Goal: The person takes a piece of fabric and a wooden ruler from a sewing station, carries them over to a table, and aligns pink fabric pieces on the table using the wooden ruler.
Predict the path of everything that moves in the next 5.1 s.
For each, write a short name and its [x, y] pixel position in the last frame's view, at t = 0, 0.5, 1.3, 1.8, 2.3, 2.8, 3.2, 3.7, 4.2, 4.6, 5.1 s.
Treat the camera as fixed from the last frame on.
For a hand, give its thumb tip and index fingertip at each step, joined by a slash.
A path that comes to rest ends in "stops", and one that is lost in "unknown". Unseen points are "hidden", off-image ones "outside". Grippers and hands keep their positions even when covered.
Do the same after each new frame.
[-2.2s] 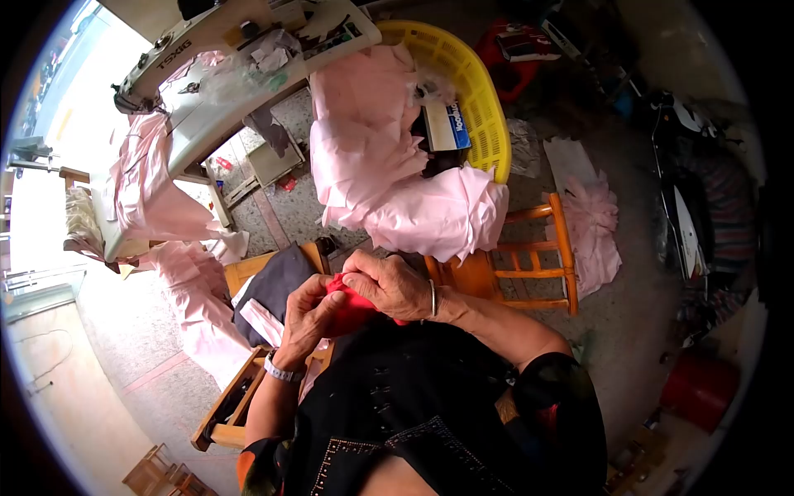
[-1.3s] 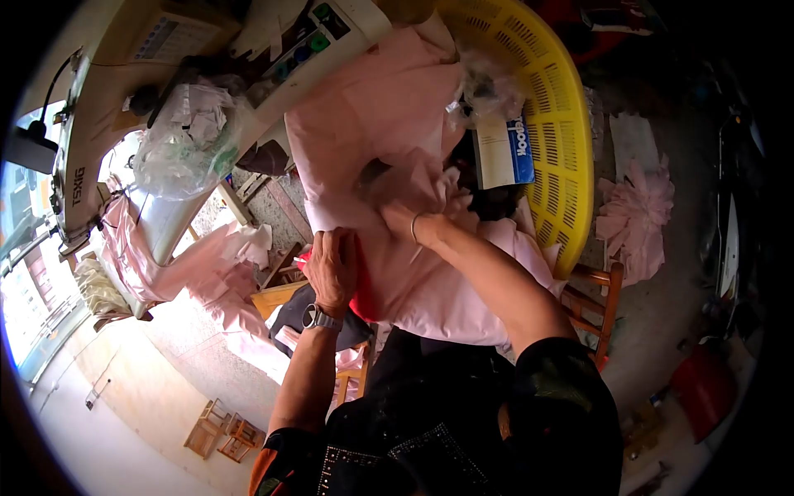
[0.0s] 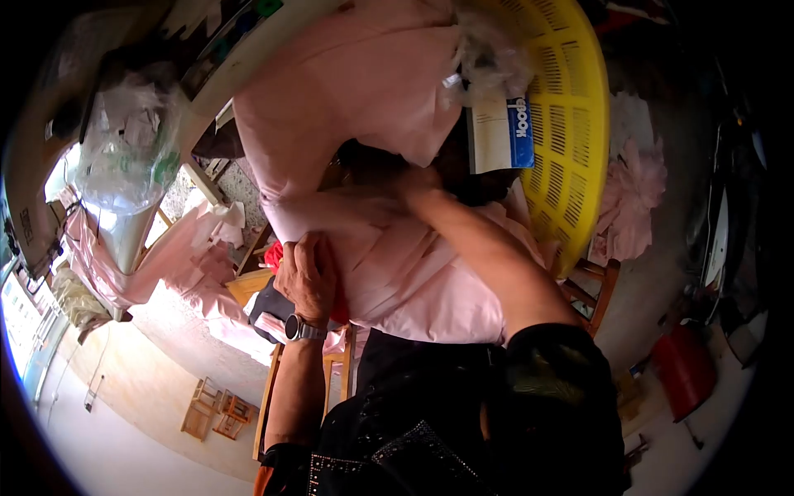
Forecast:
red fabric piece: [306, 277] [296, 268] [287, 263] [286, 261] [284, 260] [280, 261] [276, 260] [275, 263] [272, 278] [277, 314] [281, 387]
bundle of pink fabric pieces: [416, 267] [428, 276] stops
left hand: [320, 238]/[316, 234] [317, 236]/[312, 231] [318, 237]/[311, 232] [315, 235]/[307, 231] [315, 236]/[309, 231] [314, 236]/[310, 232] [314, 236]/[310, 234] [313, 241]/[311, 239] [311, 257]/[304, 242] [308, 311]/[297, 304] [285, 404]/[286, 396]
right hand: [398, 183]/[397, 175] [371, 184]/[371, 178] [438, 194]/[432, 184] [386, 192]/[384, 182] [424, 196]/[424, 188] [415, 193]/[412, 185] [391, 69]/[388, 33] [335, 58]/[344, 23] [369, 53]/[362, 6] [330, 317]/[308, 293] [308, 394]/[304, 375]

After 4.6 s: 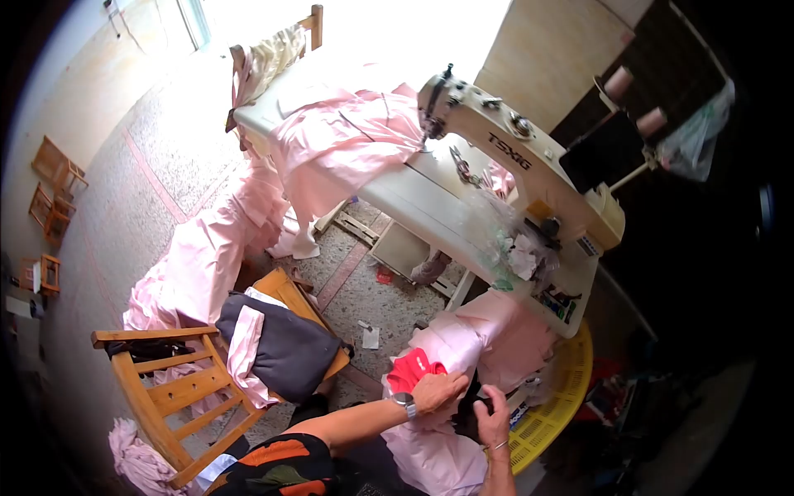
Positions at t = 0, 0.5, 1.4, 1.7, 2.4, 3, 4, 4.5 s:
red fabric piece: [413, 372] [316, 395] [377, 429] [418, 427] [492, 315] hidden hidden hidden
clear plastic bag of trimmings: [538, 383] [538, 383] [538, 383] [538, 383] [538, 383] [540, 379] [507, 390] [487, 397]
left hand: [459, 393]/[460, 385] [365, 415]/[367, 412] [401, 442]/[395, 436] [441, 419]/[433, 412] [512, 338]/[511, 309] [507, 330]/[508, 308] stops
right hand: [480, 404]/[486, 388] [369, 426]/[371, 413] [404, 444]/[403, 440] [451, 456]/[450, 450] [481, 444]/[482, 440] [553, 381]/[569, 380] [516, 397]/[518, 391] [494, 409]/[496, 406]

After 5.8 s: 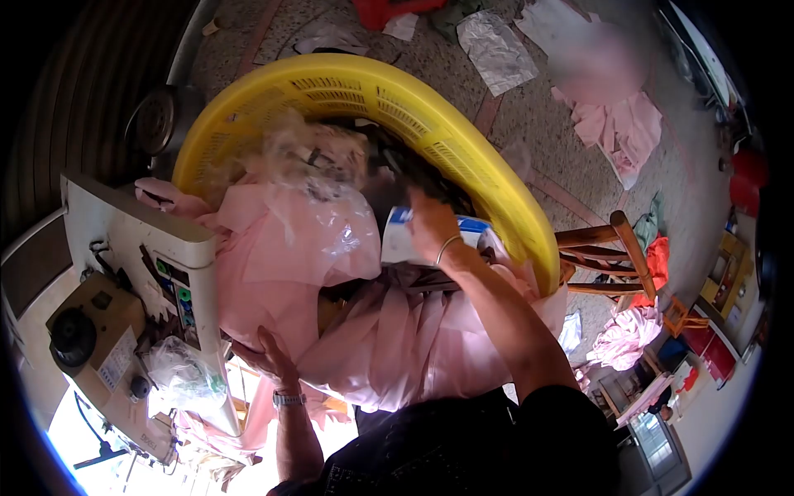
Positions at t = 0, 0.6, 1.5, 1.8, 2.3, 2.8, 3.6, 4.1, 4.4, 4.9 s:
red fabric piece: hidden hidden hidden hidden hidden hidden outside [570, 493] [616, 460] [649, 425]
dark wooden ruler: hidden hidden hidden hidden hidden [574, 282] [589, 452] [591, 482] [621, 458] [644, 451]
blue and white notebook: [428, 238] [414, 273] [414, 273] [414, 273] [414, 273] [414, 273] [414, 273] [414, 273] [414, 273] hidden
left hand: [259, 329]/[236, 331] [259, 327]/[236, 331] [261, 327]/[233, 330] [262, 326]/[235, 329] [261, 326]/[239, 330] [261, 329]/[237, 327] outside [589, 484]/[592, 481] [617, 458]/[620, 454] [658, 418]/[655, 416]
right hand: [414, 224]/[408, 206] [395, 195]/[401, 177] [389, 244]/[394, 216] [398, 232]/[397, 215] [404, 204]/[406, 197] [569, 271]/[561, 274] [588, 459]/[589, 447] [581, 493]/[591, 478] [618, 461]/[624, 454] [653, 450]/[653, 441]

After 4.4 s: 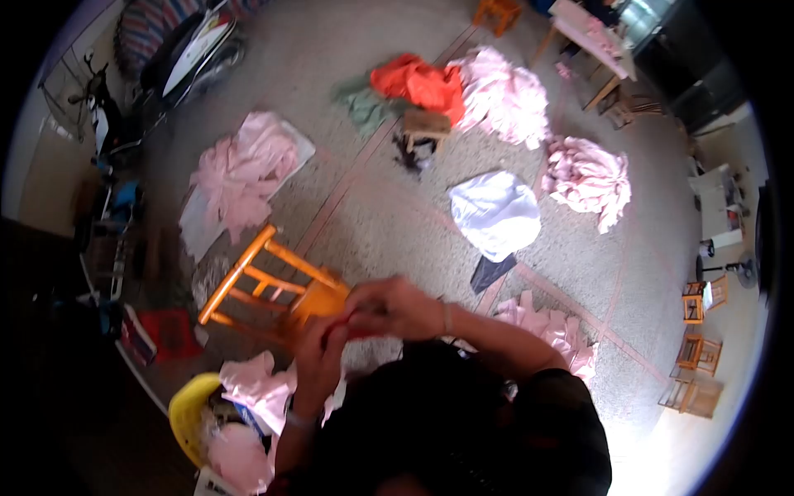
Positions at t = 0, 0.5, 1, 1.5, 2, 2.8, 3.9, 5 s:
red fabric piece: [350, 330] [383, 187] [371, 73] outside outside outside outside [170, 129]
dark wooden ruler: [351, 316] [466, 150] [375, 55] outside outside outside outside [162, 134]
left hand: [343, 328]/[341, 319] [369, 166]/[374, 171] [358, 63]/[366, 72] outside/[356, 1] outside outside outside [168, 159]/[169, 159]
right hand: [356, 321]/[349, 306] [478, 105]/[464, 113] [381, 28]/[378, 36] outside outside outside outside [148, 109]/[150, 111]

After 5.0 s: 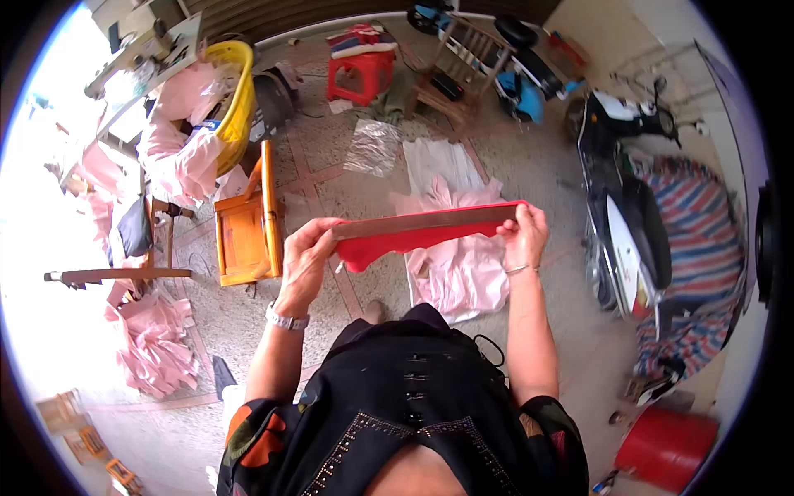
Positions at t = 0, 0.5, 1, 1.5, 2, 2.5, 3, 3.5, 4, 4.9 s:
red fabric piece: [424, 237] [298, 124] [257, 56] [262, 47] [241, 33] [224, 27] [237, 20] [247, 2] [240, 3] [240, 2]
dark wooden ruler: [427, 221] [297, 111] [258, 49] [264, 42] [239, 30] [221, 25] [231, 9] [233, 2] stops
left hand: [336, 228]/[346, 225] [228, 161]/[232, 158] [219, 86]/[221, 86] [230, 51]/[230, 53] [209, 33]/[214, 34] [200, 38]/[206, 38] [220, 18]/[227, 18] [224, 9]/[231, 11] [228, 10]/[233, 8] [230, 7]/[235, 6]
right hand: [523, 203]/[520, 204] [360, 58]/[361, 62] [306, 13]/[307, 16] [305, 28]/[307, 32] [273, 19]/[275, 22] outside outside outside outside outside

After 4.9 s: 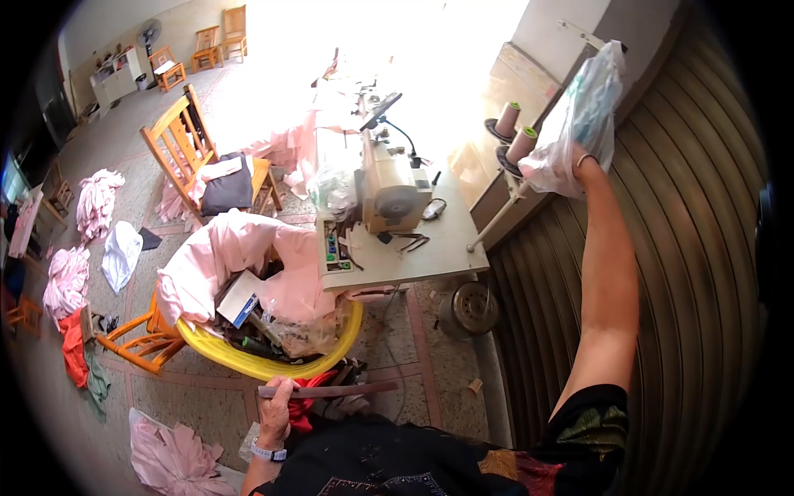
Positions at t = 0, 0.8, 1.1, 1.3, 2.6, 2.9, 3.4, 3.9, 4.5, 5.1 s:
red fabric piece: [305, 399] [316, 402] [315, 397] [313, 397] [124, 423] [113, 454] [81, 441] hidden hidden hidden
dark wooden ruler: [329, 391] [337, 390] [335, 387] [336, 387] [137, 414] [117, 443] [82, 425] hidden hidden hidden
left hand: [289, 381]/[297, 389] [297, 379]/[305, 388] [300, 376]/[308, 386] [301, 376]/[310, 386] [129, 412]/[133, 414] [111, 451]/[117, 452] [74, 434]/[78, 435] unknown
right hand: [536, 158]/[534, 158] [546, 176]/[545, 176] [551, 166]/[551, 165] [555, 156]/[555, 156] [132, 360]/[136, 367] [103, 390]/[105, 392] [86, 397]/[87, 400] [58, 391]/[62, 394] unknown

